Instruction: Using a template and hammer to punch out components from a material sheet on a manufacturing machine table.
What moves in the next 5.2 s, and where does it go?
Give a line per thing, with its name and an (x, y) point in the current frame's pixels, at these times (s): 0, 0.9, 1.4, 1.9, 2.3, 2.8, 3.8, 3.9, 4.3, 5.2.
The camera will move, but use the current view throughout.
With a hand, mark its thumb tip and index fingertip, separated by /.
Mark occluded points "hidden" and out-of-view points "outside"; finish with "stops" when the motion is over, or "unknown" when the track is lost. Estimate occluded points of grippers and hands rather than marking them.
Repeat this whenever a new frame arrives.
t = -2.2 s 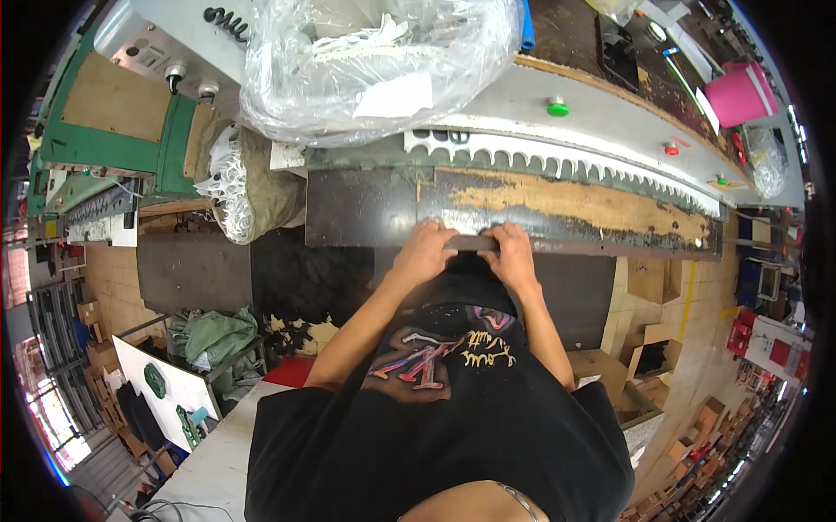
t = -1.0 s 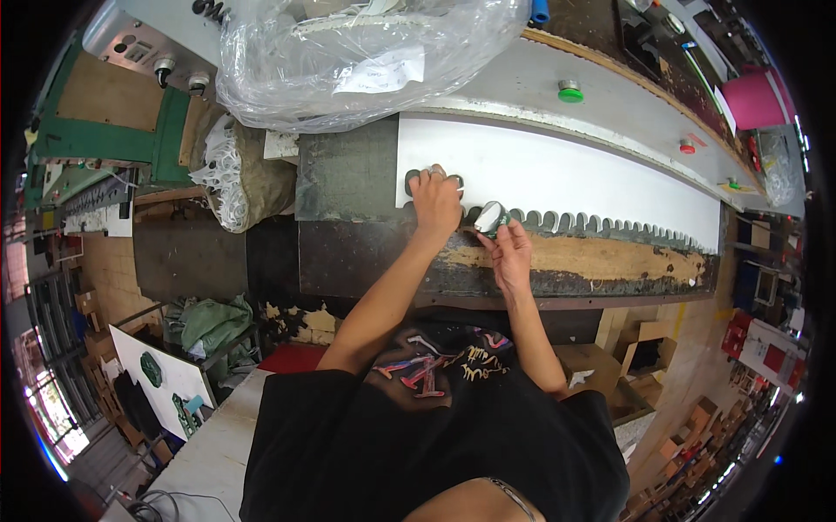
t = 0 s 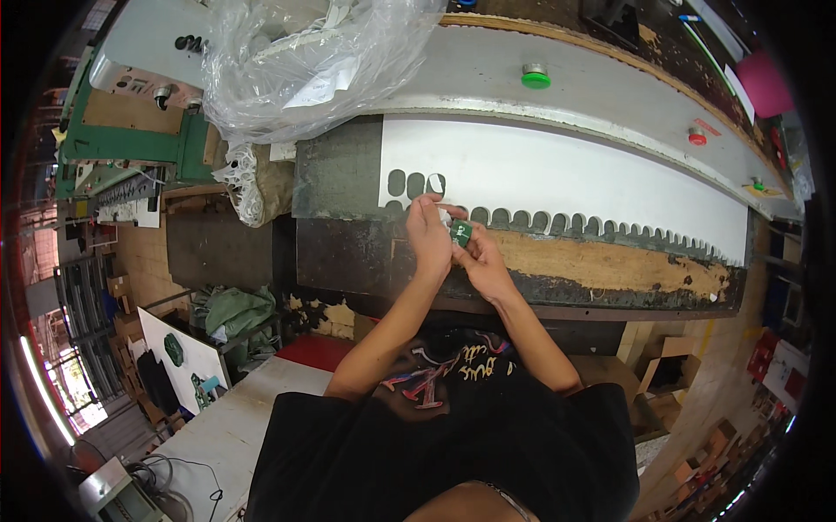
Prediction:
green oval cutting die: (460, 232) (472, 177) (464, 188) (468, 187) (462, 189) (456, 186) (452, 145) stops
worn brown sliding press table: (503, 258) (503, 258) (503, 258) (503, 258) (503, 258) (503, 258) (494, 225) (499, 215) (505, 205) (499, 223)
white sheet with oval cutouts: (542, 177) (542, 177) (542, 177) (542, 177) (542, 177) (542, 177) (553, 165) (556, 158) (558, 154) (544, 159)
stack of white cut pieces: (444, 218) (422, 182) (425, 174) (334, 98) hidden hidden hidden hidden hidden hidden
left hand: (426, 196)/(441, 198) (416, 174)/(415, 168) (437, 182)/(436, 177) (357, 96)/(346, 85) (462, 224)/(446, 187) (466, 224)/(450, 190) (465, 269)/(460, 247) (467, 273)/(462, 249) (463, 248)/(465, 228) (456, 258)/(459, 240)
right hand: (451, 247)/(450, 227) (466, 194)/(476, 156) (460, 209)/(470, 169) (467, 206)/(473, 168) (465, 207)/(469, 169) (467, 210)/(470, 170) (484, 159)/(495, 156) (491, 126)/(506, 137) (498, 189)/(508, 187) (496, 262)/(503, 243)

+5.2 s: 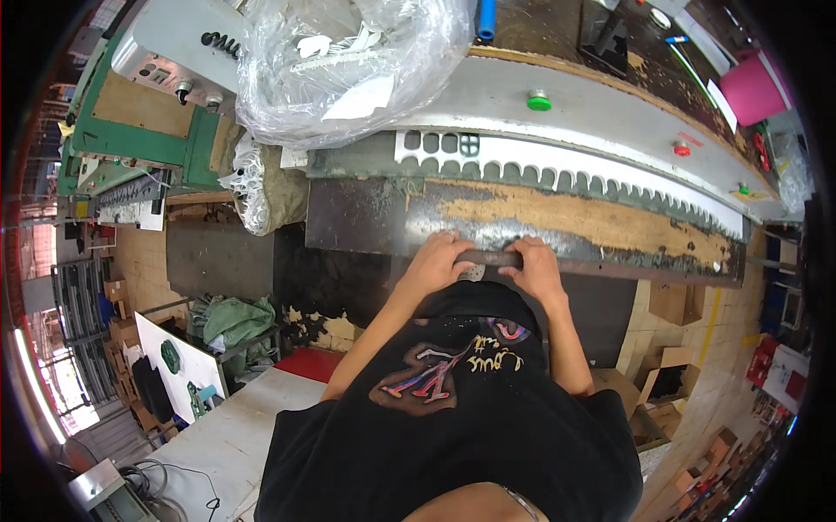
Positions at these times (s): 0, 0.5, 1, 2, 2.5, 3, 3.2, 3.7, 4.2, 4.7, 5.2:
green oval cutting die: (470, 144) (474, 179) (516, 212) (524, 219) (503, 216) (501, 212) (492, 218) (499, 188) (493, 182) (490, 190) (488, 188)
worn brown sliding press table: (509, 222) (506, 253) stops
stack of white cut pieces: hidden hidden (512, 219) (512, 219) (479, 209) (485, 213) (467, 207) (304, 6) hidden hidden hidden
left hand: (468, 258)/(471, 241) (459, 218)/(454, 192) (471, 202)/(459, 190) (471, 190)/(464, 182) (468, 187)/(477, 189) (497, 197)/(502, 192) (479, 192)/(486, 194) (311, 4)/outside (480, 218)/(461, 184) (490, 230)/(473, 193) (487, 227)/(477, 195)
right hand: (506, 262)/(513, 243) (465, 191)/(476, 173) (528, 217)/(522, 207) (522, 225)/(523, 217) (488, 231)/(493, 217) (492, 231)/(496, 210) (481, 235)/(480, 214) (496, 186)/(507, 182) (489, 201)/(496, 170) stops

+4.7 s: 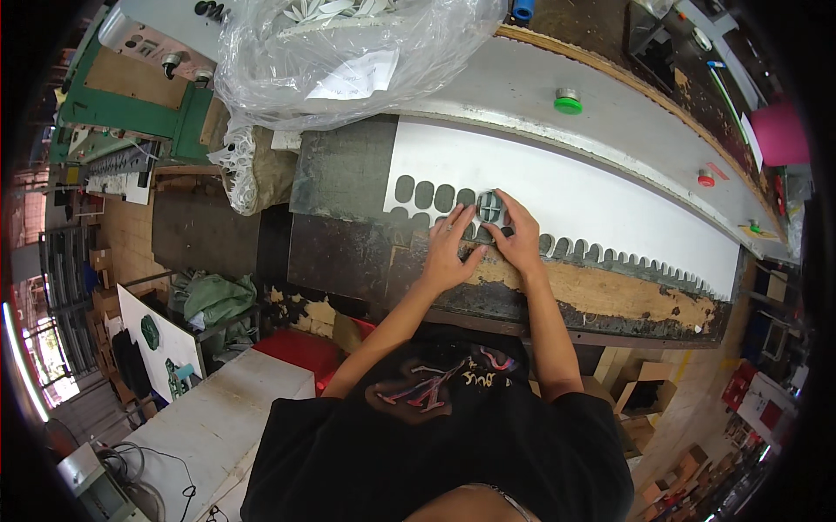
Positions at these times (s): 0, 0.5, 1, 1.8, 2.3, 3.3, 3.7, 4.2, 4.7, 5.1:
green oval cutting die: (490, 207) (488, 205) (491, 176) hidden hidden (483, 213) (477, 208) (484, 208) (486, 209) (510, 264)
worn brown sliding press table: (496, 274) (496, 274) (503, 253) (512, 244) (511, 250) (501, 279) stops
left hand: (483, 247)/(471, 206) (481, 244)/(475, 209) (471, 254)/(469, 224) (458, 276)/(455, 253) (454, 270)/(457, 250) (469, 258)/(464, 224) (467, 253)/(463, 218) (468, 253)/(467, 221) (464, 249)/(467, 217) (464, 242)/(469, 220)
right hand: (486, 225)/(495, 189) (487, 222)/(498, 187) (493, 196)/(508, 168) (486, 282)/(501, 267) (495, 280)/(504, 265) (474, 212)/(489, 198) (468, 208)/(486, 199) (474, 207)/(494, 196) (480, 214)/(496, 203) (510, 270)/(523, 251)

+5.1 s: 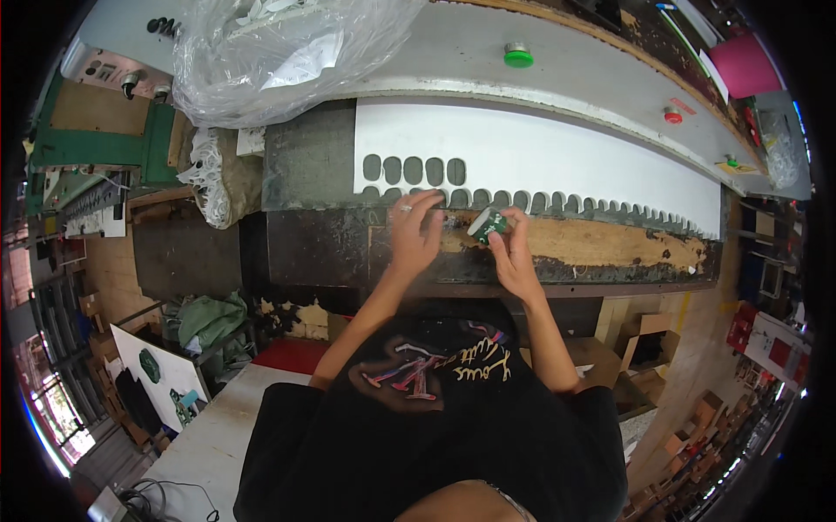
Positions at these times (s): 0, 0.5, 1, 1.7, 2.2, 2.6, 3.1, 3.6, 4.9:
green oval cutting die: (489, 227) (463, 229) (467, 233) (464, 247) (498, 194) (485, 153) (476, 171) (478, 174) hidden
worn brown sliding press table: (477, 243) (477, 243) (477, 243) (477, 243) (477, 243) (477, 243) (477, 243) (477, 243) (489, 220)
white sheet with oval cutouts: (517, 155) (517, 155) (517, 155) (517, 155) (517, 155) (517, 155) (517, 155) (517, 155) (537, 170)
stack of white cut pieces: (479, 222) (450, 230) (449, 235) (438, 244) (333, 129) hidden hidden hidden hidden
left hand: (439, 214)/(439, 190) (467, 224)/(471, 204) (470, 232)/(479, 213) (461, 240)/(472, 224) (357, 118)/(353, 103) (347, 38)/(324, 8) (472, 216)/(460, 174) (468, 214)/(464, 177) (439, 262)/(429, 242)
right hand: (490, 233)/(499, 212) (463, 245)/(465, 234) (463, 252)/(470, 235) (465, 252)/(449, 241) (495, 192)/(485, 191) (471, 165)/(492, 146) (477, 192)/(482, 153) (477, 194)/(482, 155) (461, 171)/(484, 181)

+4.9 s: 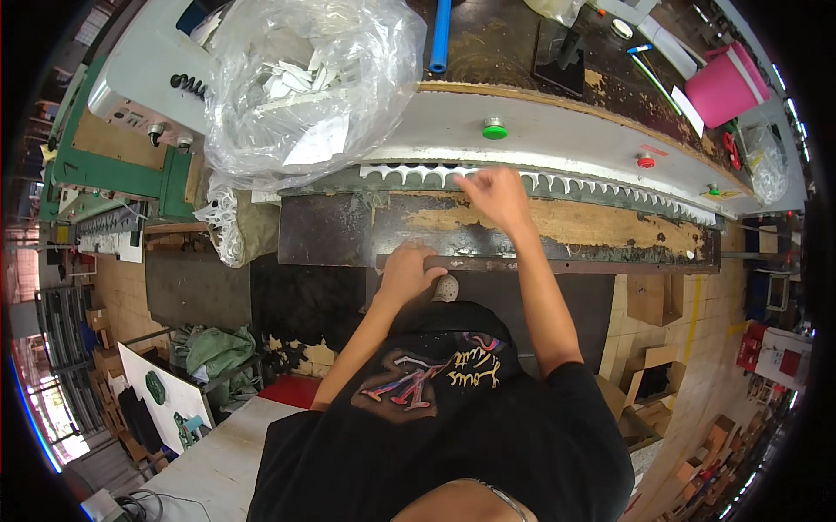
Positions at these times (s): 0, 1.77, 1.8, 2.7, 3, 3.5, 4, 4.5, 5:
orange hammer with blue handle: (441, 29) (441, 29) (441, 29) (441, 29) (441, 29) (441, 29) (441, 29) (441, 29) outside
worn brown sliding press table: (486, 228) (492, 261) stops
left hand: (443, 273)/(434, 256) (463, 247)/(459, 220) (463, 247)/(460, 221) (460, 231)/(458, 218) (491, 190)/(476, 179) (482, 197)/(468, 185) (476, 202)/(459, 189) (474, 195)/(459, 186) outside
right hand: (458, 182)/(478, 192) (462, 199)/(474, 189) (463, 198)/(476, 188) (470, 192)/(482, 179) (502, 185)/(505, 180) (505, 187)/(508, 185) (500, 190)/(503, 188) (495, 193)/(498, 189) (475, 208)/(470, 193)

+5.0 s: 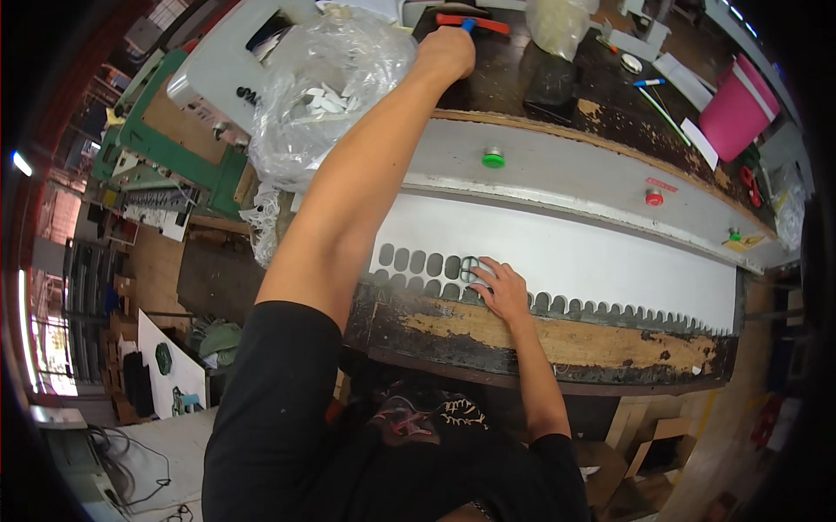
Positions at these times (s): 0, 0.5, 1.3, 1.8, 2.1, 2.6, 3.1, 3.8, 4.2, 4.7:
green oval cutting die: (470, 269) (471, 269) (468, 269) (472, 270) (467, 268) (493, 291) (448, 294) (395, 303) (381, 306) (423, 319)
orange hammer with blue handle: (462, 37) (355, 150) (394, 268) (392, 180) (455, 79) (422, 103) stops
stack of white cut pieces: hidden hidden hidden hidden hidden (489, 289) (428, 292) (374, 289) (356, 285) (290, 234)
left hand: (458, 52)/(448, 50) (353, 218)/(384, 226) (398, 321)/(395, 340) (379, 247)/(377, 270) (433, 104)/(418, 100) (488, 277)/(484, 248) (435, 299)/(441, 276) (376, 299)/(390, 276) (364, 288)/(380, 276) (291, 249)/(308, 206)
right hand: (473, 286)/(472, 271) (471, 284)/(474, 276) (461, 286)/(471, 285) (464, 283)/(478, 276) (456, 270)/(474, 257) (504, 298)/(498, 291) (440, 309)/(439, 294) (388, 319)/(389, 293) (375, 320)/(383, 292) (421, 331)/(434, 306)

